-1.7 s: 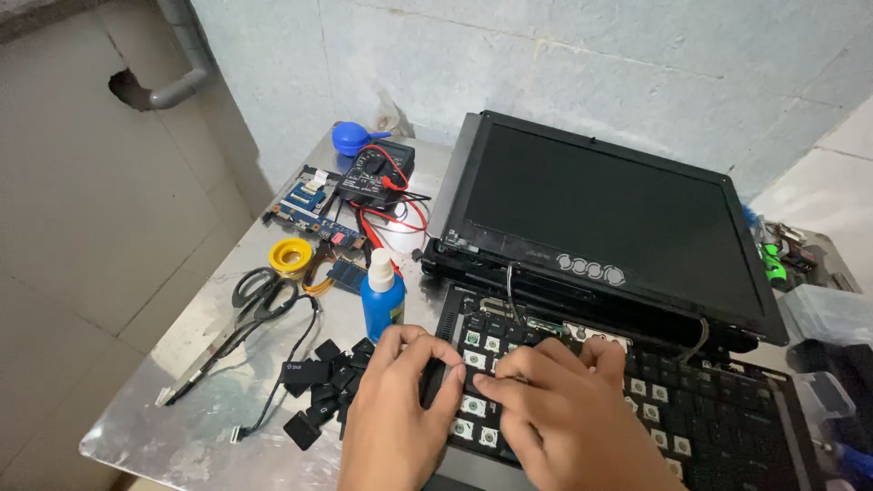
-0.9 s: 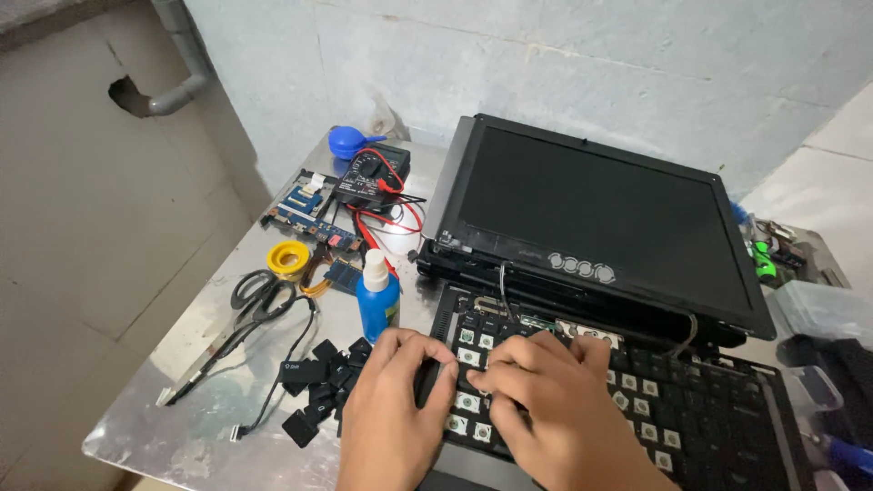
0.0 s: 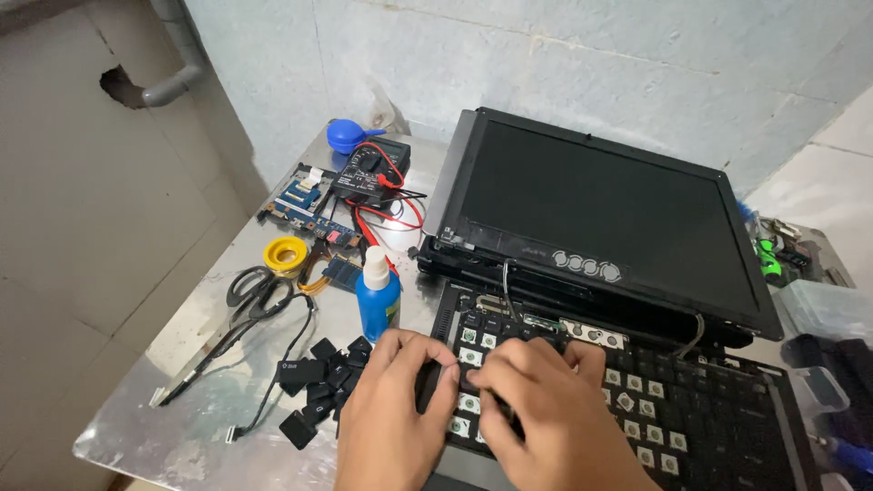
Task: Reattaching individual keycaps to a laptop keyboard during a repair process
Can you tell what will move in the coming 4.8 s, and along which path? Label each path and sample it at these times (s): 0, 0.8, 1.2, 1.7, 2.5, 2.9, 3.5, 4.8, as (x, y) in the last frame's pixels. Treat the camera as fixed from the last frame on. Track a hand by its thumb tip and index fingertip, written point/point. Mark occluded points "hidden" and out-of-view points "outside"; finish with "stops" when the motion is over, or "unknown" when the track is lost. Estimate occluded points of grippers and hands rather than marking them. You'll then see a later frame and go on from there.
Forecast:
wide black keycap: hidden (471, 369) (469, 356) (471, 355) (464, 348) (463, 348) (464, 353) (465, 359)
left hand: (450, 373)/(450, 366) (451, 368)/(451, 361) (453, 366)/(455, 355) (460, 371)/(457, 349) (444, 356)/(449, 355) (445, 359)/(450, 358) (446, 361)/(453, 359) (448, 366)/(456, 369)
right hand: (491, 393)/(479, 391) (478, 384)/(479, 375) (482, 356)/(478, 360) (496, 348)/(491, 368) (491, 380)/(490, 385) (510, 363)/(501, 385) (509, 352)/(501, 346) (513, 377)/(505, 369)

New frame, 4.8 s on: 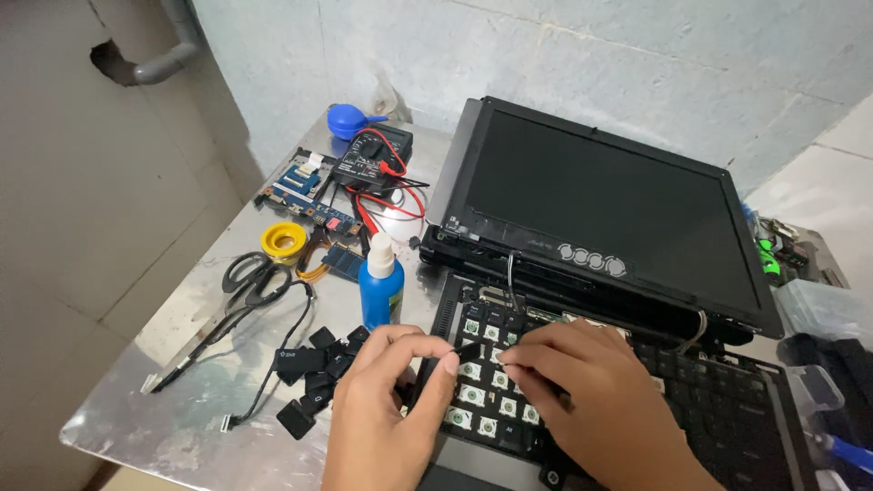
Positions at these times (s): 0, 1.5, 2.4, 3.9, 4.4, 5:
left hand: (450, 359)/(458, 362) (499, 377)/(501, 361) (509, 396)/(494, 357) (509, 388)/(495, 360) (521, 405)/(483, 368) (513, 391)/(496, 360)
right hand: (515, 370)/(507, 363) (535, 375)/(510, 361) (523, 399)/(519, 375) (530, 387)/(517, 361) (533, 385)/(524, 370) (572, 373)/(549, 350)

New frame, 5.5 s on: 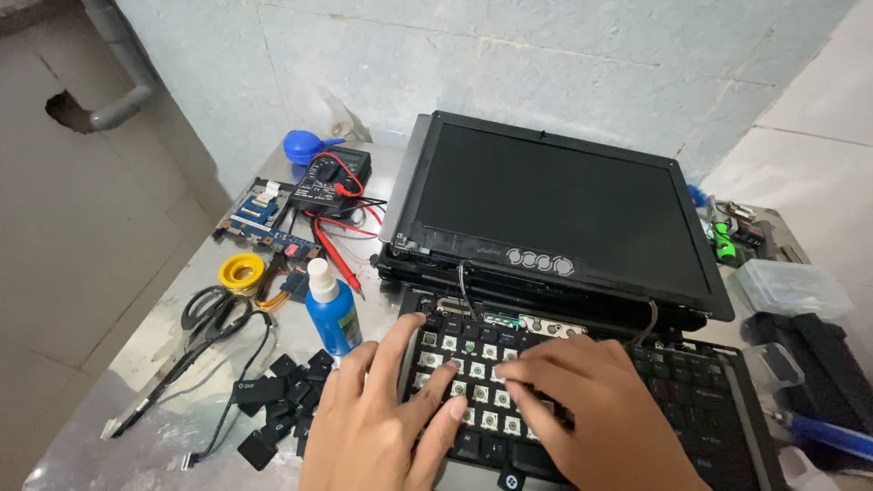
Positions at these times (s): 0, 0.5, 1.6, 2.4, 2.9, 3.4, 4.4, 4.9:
black Windows logo keycap: (511, 480) (512, 484) (537, 463) (533, 455) (508, 449) hidden hidden hidden
left hand: (459, 402)/(448, 371) (453, 404)/(445, 370) (449, 436)/(448, 430) (450, 439)/(455, 433) (441, 433)/(442, 438) (438, 432)/(438, 439) (440, 437)/(438, 435) (437, 433)/(437, 442)
right hand: (515, 390)/(503, 373) outside/(492, 470) (531, 456)/(527, 451) (537, 444)/(536, 459) (513, 436)/(525, 461) (515, 470)/outside (512, 458)/(458, 437) (503, 460)/(460, 440)

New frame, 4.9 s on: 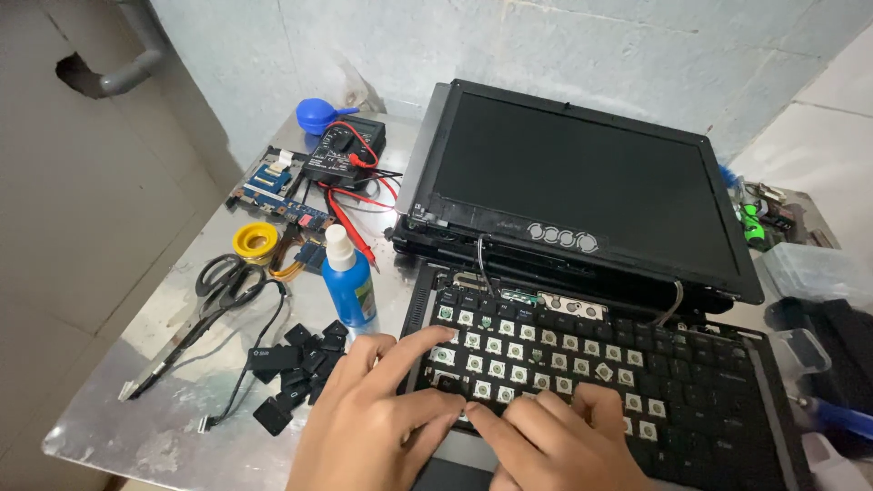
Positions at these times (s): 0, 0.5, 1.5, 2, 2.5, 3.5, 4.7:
wide black keycap: (449, 386) (449, 386) (458, 389) (464, 385) (467, 376) stops
left hand: (453, 405)/(453, 415) (457, 408)/(455, 405) (439, 386)/(440, 377) (453, 387)/(468, 367) (460, 376)/(460, 353) (452, 409)/(461, 404) (454, 413)/(450, 407)
right hand: (520, 434)/(475, 414) (525, 428)/(472, 408) (513, 421)/(482, 415) (509, 424)/(477, 420) (509, 423)/(479, 422) (500, 425)/(466, 411) (556, 401)/(532, 388)

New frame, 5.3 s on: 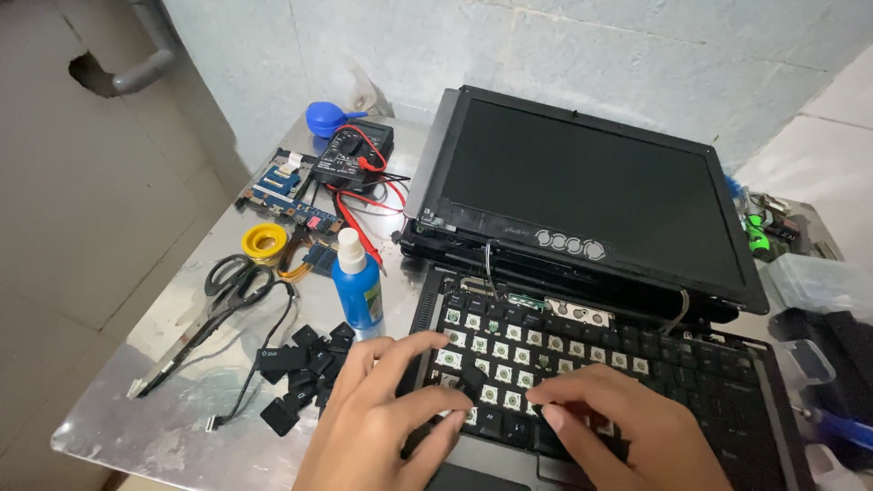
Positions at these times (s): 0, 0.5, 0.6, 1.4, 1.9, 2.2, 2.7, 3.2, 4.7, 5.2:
left hand: (460, 412)/(462, 411) (453, 409)/(457, 398) (453, 413)/(455, 398) (454, 408)/(449, 400) (455, 404)/(451, 403) (451, 403)/(451, 400) (453, 409)/(457, 404) (462, 416)/(456, 411) (438, 444)/(448, 432) (449, 441)/(449, 429)
right hand: (550, 406)/(525, 395) (488, 415)/(470, 401) (484, 412)/(466, 401) (476, 412)/(468, 412) (477, 407)/(470, 419) (474, 406)/(475, 418) (476, 407)/(486, 431) (488, 439)/(478, 431) (516, 432)/(478, 424) (497, 433)/(483, 429)

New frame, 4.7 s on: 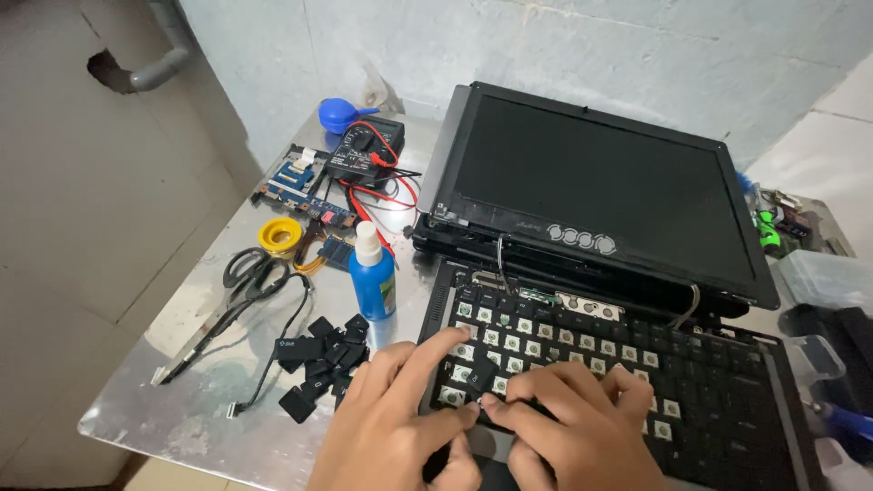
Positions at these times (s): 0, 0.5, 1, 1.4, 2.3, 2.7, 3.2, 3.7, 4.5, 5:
black Windows logo keycap: (484, 416) (486, 415) (485, 401) (487, 400) hidden hidden hidden hidden hidden (506, 413)
left hand: (455, 434)/(465, 423) (466, 432)/(466, 421) (484, 421)/(472, 423) (477, 401)/(472, 409) (486, 404)/(463, 417) (487, 418)/(470, 416) (445, 399)/(444, 398) (428, 376)/(427, 353) (489, 318)/(476, 276) (498, 286)/(490, 293)
right hand: (531, 424)/(493, 416) (512, 425)/(498, 421) (504, 369)/(503, 366) (498, 393)/(492, 392) (499, 412)/(505, 437) (500, 418)/(502, 451) (483, 406)/(511, 437) (476, 409)/(496, 355) (483, 392)/(500, 361) (661, 401)/(649, 396)

